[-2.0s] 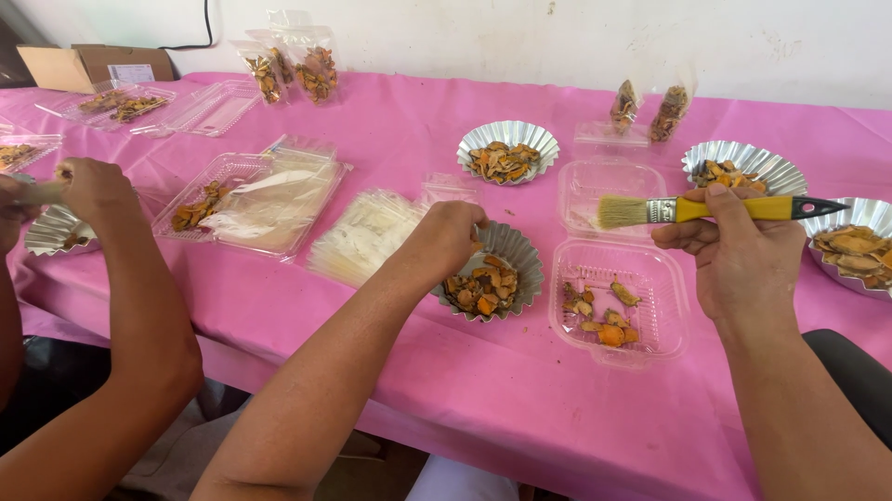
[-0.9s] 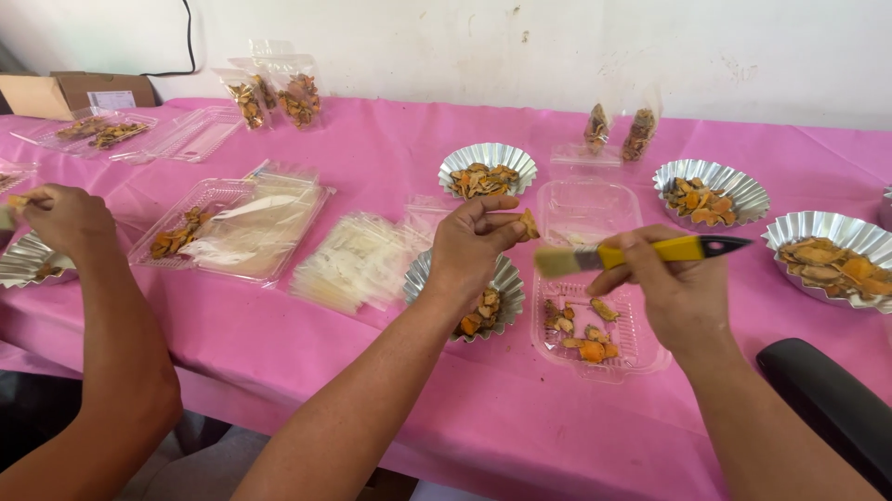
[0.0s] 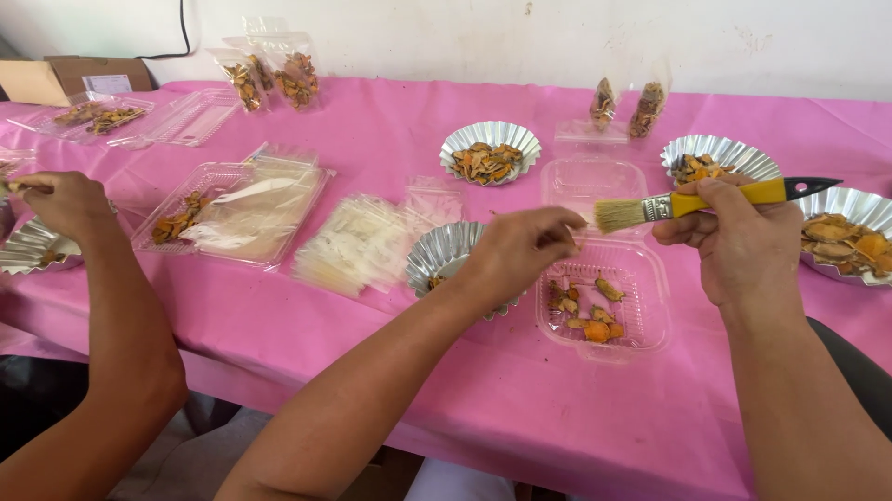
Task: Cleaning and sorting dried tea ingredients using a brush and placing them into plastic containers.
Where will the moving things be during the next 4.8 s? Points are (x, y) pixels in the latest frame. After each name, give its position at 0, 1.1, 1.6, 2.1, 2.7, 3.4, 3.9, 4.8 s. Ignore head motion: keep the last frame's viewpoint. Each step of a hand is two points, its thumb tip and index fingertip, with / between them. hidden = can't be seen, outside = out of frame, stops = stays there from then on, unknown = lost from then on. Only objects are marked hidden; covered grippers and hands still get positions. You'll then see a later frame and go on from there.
yellow-handled paintbrush: (714, 200) (601, 223) (653, 215) (662, 201) (652, 212) (656, 213) (671, 220) (738, 183)
orange-brown dried slice: hidden (492, 233) (545, 198) (555, 185) (614, 198) (572, 192) (566, 176) (628, 329)
left hand: (576, 251)/(584, 227) (489, 224)/(494, 219) (541, 196)/(544, 186) (554, 179)/(558, 172) (599, 200)/(604, 175) (566, 189)/(571, 161) (563, 183)/(560, 160) (459, 293)/(469, 296)
right hand: (700, 182)/(688, 194) (585, 213)/(563, 206) (639, 206)/(631, 214) (646, 198)/(637, 185) (615, 208)/(617, 197) (639, 207)/(622, 195) (652, 199)/(636, 217) (726, 158)/(709, 172)

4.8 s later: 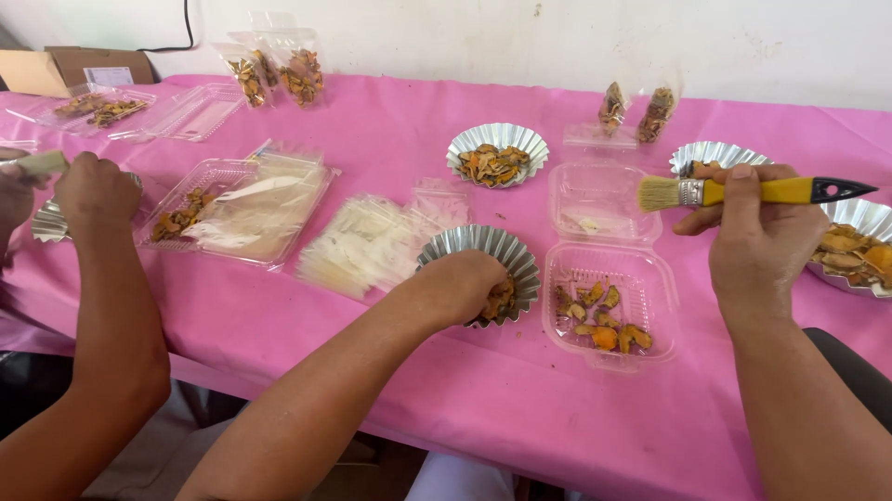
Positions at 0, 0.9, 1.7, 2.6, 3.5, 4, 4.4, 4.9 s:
yellow-handled paintbrush: (753, 191) (676, 213) (640, 254) (673, 204) (724, 193) (709, 200) (705, 201) (667, 216)
bright orange dried slice: hidden (488, 239) (530, 234) (544, 234) (603, 312) stops
left hand: (464, 295)/(474, 299) (473, 251)/(494, 231) (528, 236)/(529, 222) (541, 241)/(543, 232) (564, 254)/(570, 266) (478, 289)/(482, 289) (469, 269)/(473, 267) (485, 246)/(492, 230)
right hand: (741, 165)/(723, 179) (654, 197)/(639, 208) (618, 248)/(596, 233) (687, 190)/(657, 191) (708, 172)/(695, 186) (692, 182)/(683, 196) (690, 183)/(673, 199) (652, 200)/(629, 214)

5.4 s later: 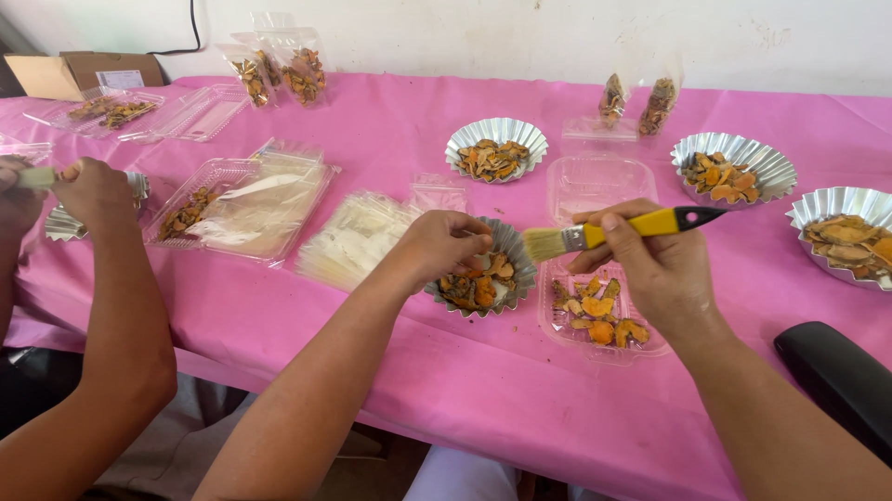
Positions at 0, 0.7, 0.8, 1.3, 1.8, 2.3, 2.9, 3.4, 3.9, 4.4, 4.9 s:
yellow-handled paintbrush: (623, 231) (643, 220) (641, 222) (578, 263) (612, 227) (605, 266) (652, 246) (683, 193) (628, 234) (710, 196) (696, 200)
lobed pale orange dried slice: (478, 260) (486, 245) (482, 241) (494, 234) (507, 225) (515, 214) (521, 222) (527, 231) (525, 255) (560, 245) (630, 325)
left hand: (490, 241)/(487, 232) (479, 243)/(479, 242) (474, 244)/(475, 245) (502, 252)/(514, 231) (497, 238)/(501, 219) (522, 226)/(527, 212) (521, 229)/(533, 217) (511, 229)/(526, 224) (499, 230)/(534, 214) (521, 235)/(561, 222) (459, 282)/(469, 288)
right hand: (609, 220)/(590, 225) (629, 208)/(612, 215) (630, 210)/(611, 216) (559, 264)/(545, 256) (591, 230)/(583, 217) (574, 262)/(577, 245) (631, 236)/(623, 223) (679, 181)/(662, 181) (608, 225)/(595, 233) (680, 175)/(676, 186) (674, 181)/(669, 197)

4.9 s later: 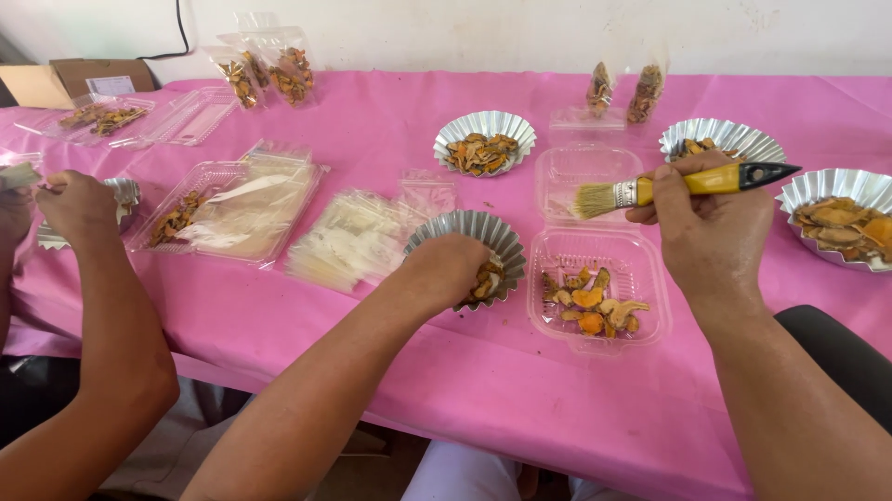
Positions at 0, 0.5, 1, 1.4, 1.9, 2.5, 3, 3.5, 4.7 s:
yellow-handled paintbrush: (683, 185) (657, 198) (575, 245) (596, 241) (610, 220) (593, 221) (597, 257) (620, 244) (658, 206)
dark orange dried slice: hidden hidden (485, 237) (485, 225) (498, 219) (558, 212) (531, 209) (508, 206) hidden
left hand: (452, 277)/(463, 282) (431, 246)/(450, 252) (472, 231)/(473, 226) (469, 225)/(472, 219) (488, 218)/(487, 208) (553, 210)/(563, 210) (517, 204)/(522, 185) (503, 205)/(511, 188) (463, 249)/(481, 256)
right hand: (660, 167)/(656, 183) (632, 182)/(627, 196) (550, 247)/(550, 233) (565, 237)/(567, 224) (582, 210)/(584, 199) (576, 226)/(566, 213) (580, 261)/(563, 238) (593, 242)/(577, 236) (643, 191)/(631, 188)

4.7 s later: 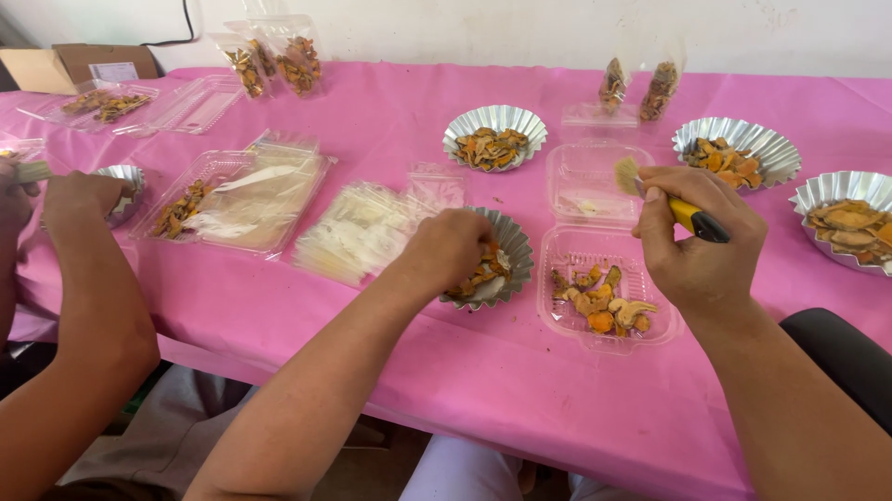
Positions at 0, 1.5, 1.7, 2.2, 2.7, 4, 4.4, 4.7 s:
yellow-handled paintbrush: (675, 205) (602, 221) (599, 228) (584, 227) (621, 227) (697, 193) (672, 207) (664, 212)
thin orange dried slice: hidden (566, 228) (567, 227) (562, 235) (532, 218) hidden hidden hidden
left hand: (471, 244)/(489, 252) (561, 240)/(569, 225) (562, 239)/(567, 227) (545, 234)/(554, 233) (525, 219)/(532, 213) (456, 254)/(466, 262) (458, 279)/(474, 286) (480, 245)/(492, 251)
right hand: (659, 189)/(648, 185) (570, 233)/(575, 215) (571, 236)/(567, 218) (567, 243)/(564, 238) (609, 246)/(607, 222) (693, 177)/(678, 171) (666, 190)/(657, 189) (658, 197)/(650, 196)

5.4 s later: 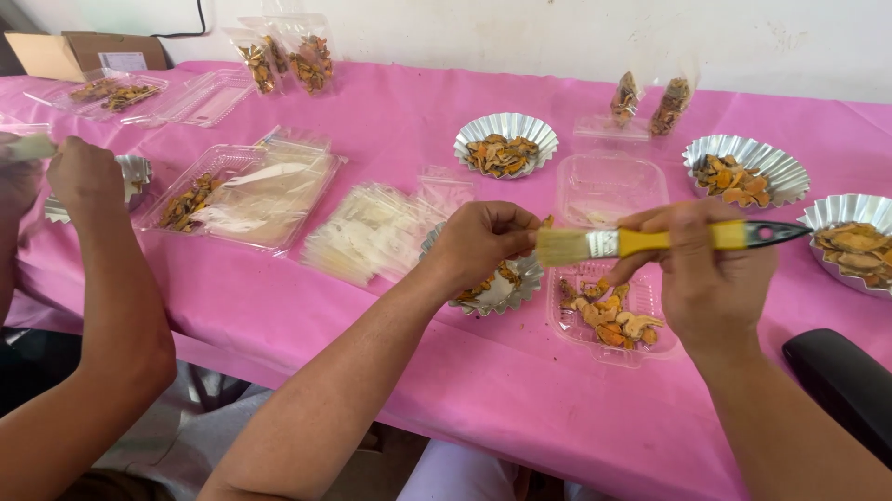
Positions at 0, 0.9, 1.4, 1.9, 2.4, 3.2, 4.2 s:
yellow-handled paintbrush: (672, 239) (746, 196) (737, 201) (726, 205) (621, 240) (685, 221) (730, 186)
yellow-brown dried slice: hidden hidden hidden hidden hidden (543, 216) (594, 284)
left hand: (535, 236)/(545, 235) (571, 284)/(573, 281) (451, 273)/(458, 282) (459, 269)/(468, 280) (497, 236)/(528, 229) (537, 229)/(542, 219) (587, 296)/(594, 268)
right hand: (680, 210)/(643, 227) (799, 154)/(746, 183) (760, 161)/(715, 190) (739, 164)/(703, 187) (606, 237)/(602, 231) (674, 212)/(665, 204) (716, 168)/(718, 164)

